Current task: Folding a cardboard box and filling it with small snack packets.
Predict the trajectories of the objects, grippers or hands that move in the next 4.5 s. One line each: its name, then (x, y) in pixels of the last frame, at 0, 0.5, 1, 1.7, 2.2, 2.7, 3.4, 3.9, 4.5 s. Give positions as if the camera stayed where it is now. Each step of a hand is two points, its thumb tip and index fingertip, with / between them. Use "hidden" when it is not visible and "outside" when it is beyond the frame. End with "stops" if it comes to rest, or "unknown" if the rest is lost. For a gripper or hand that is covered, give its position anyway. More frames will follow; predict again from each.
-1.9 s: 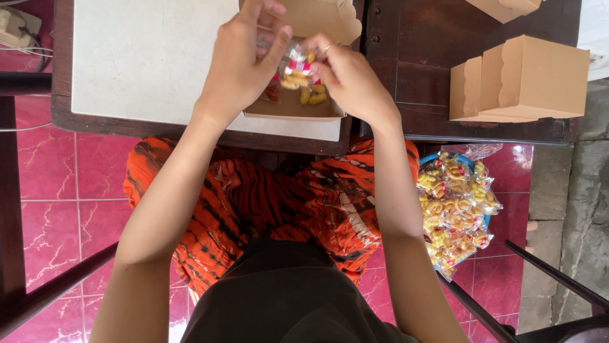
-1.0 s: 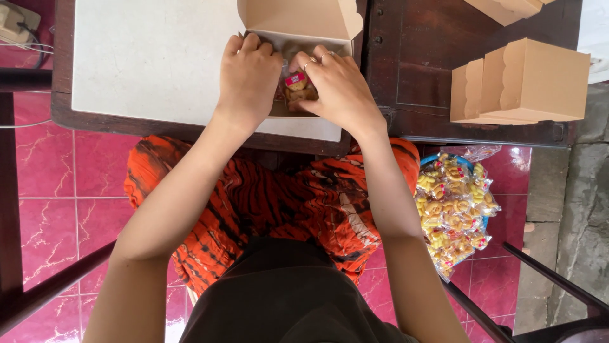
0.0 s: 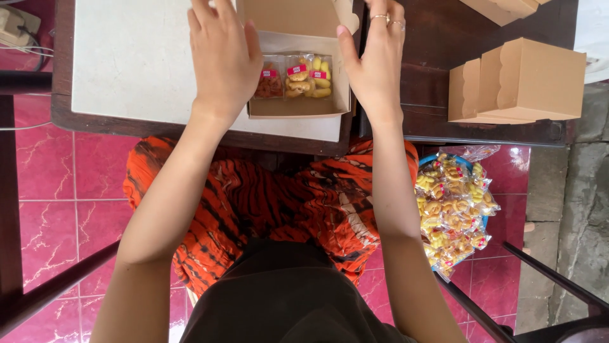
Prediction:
brown cardboard box: (299, 61) (298, 61) (305, 62) (304, 62) (297, 70) (301, 79) (298, 70) (294, 66) (301, 66)
left hand: (242, 24)/outside (255, 22)/outside (243, 22)/(256, 1) (231, 22)/(237, 21) (224, 41)/(253, 26) (232, 27)/(250, 17) (287, 69)/(265, 22) (280, 54)/(262, 14) (273, 115)/(280, 29)
right hand: (346, 28)/outside (359, 34)/outside (363, 33)/(364, 5) (359, 44)/(356, 30) (334, 79)/(326, 43) (331, 82)/(327, 38) (346, 78)/(334, 28) (330, 48)/(332, 29) (323, 56)/(334, 23)

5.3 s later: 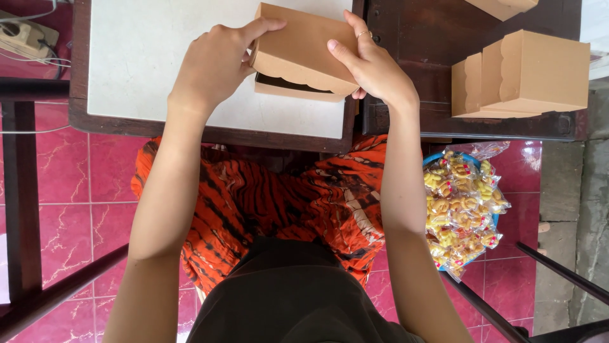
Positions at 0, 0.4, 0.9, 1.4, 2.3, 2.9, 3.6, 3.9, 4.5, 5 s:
brown cardboard box: (306, 53) (305, 52) (300, 51) (297, 48) (301, 54) (300, 50) (299, 49) (302, 49) (300, 47) (288, 58)
left hand: (239, 59)/(277, 24) (238, 68)/(278, 23) (274, 113)/(276, 22) (282, 78)/(263, 13) (275, 67)/(259, 18) (263, 51)/(251, 12) (254, 54)/(254, 23) (250, 58)/(252, 29) (278, 57)/outside (292, 72)/(282, 24)
right hand: (331, 43)/(347, 13) (331, 45)/(347, 13) (326, 48)/(343, 6) (324, 42)/(341, 3) (295, 56)/(296, 20) (304, 52)/(307, 18) (301, 54)/(304, 20) (299, 56)/(301, 20) (296, 58)/(298, 18) (286, 72)/(286, 28)

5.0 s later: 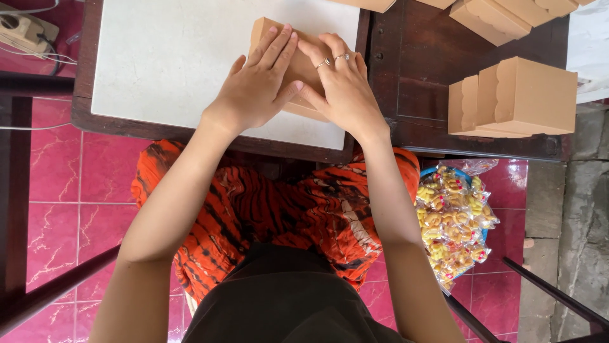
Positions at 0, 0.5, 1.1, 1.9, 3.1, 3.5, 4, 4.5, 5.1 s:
brown cardboard box: (299, 69) (300, 70) (328, 50) (407, 89) (439, 90) (479, 75) outside (596, 97) (601, 93)
left hand: (302, 82)/(295, 35) (288, 117)/(295, 35) (299, 97)/(281, 19) (360, 127)/(378, 77) (414, 106)/(396, 74) (446, 114)/(442, 72) (562, 112)/(578, 64) (553, 138)/(570, 98) (497, 110)/(520, 63)
right hand: (296, 82)/(299, 40) (302, 83)/(306, 37) (295, 103)/(303, 42) (382, 120)/(386, 76) (452, 114)/(472, 87) (481, 125)/(507, 89) (602, 126)/outside (585, 130)/outside (521, 112)/(592, 103)

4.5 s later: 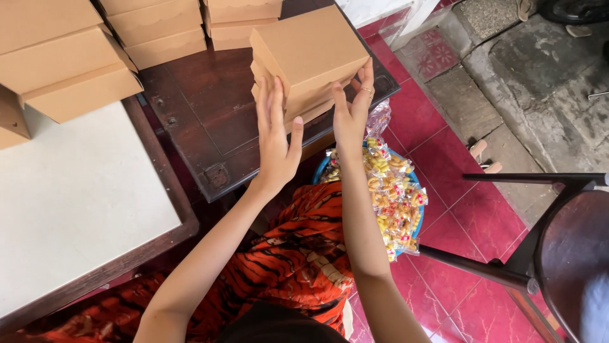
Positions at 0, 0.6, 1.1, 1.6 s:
left hand: (297, 116)/(279, 79) (223, 132)/(198, 89) (13, 155)/(17, 117) (27, 170)/(62, 141)
right hand: (338, 83)/(371, 61) (245, 119)/(270, 83) (76, 181)/(62, 138) (2, 215)/outside

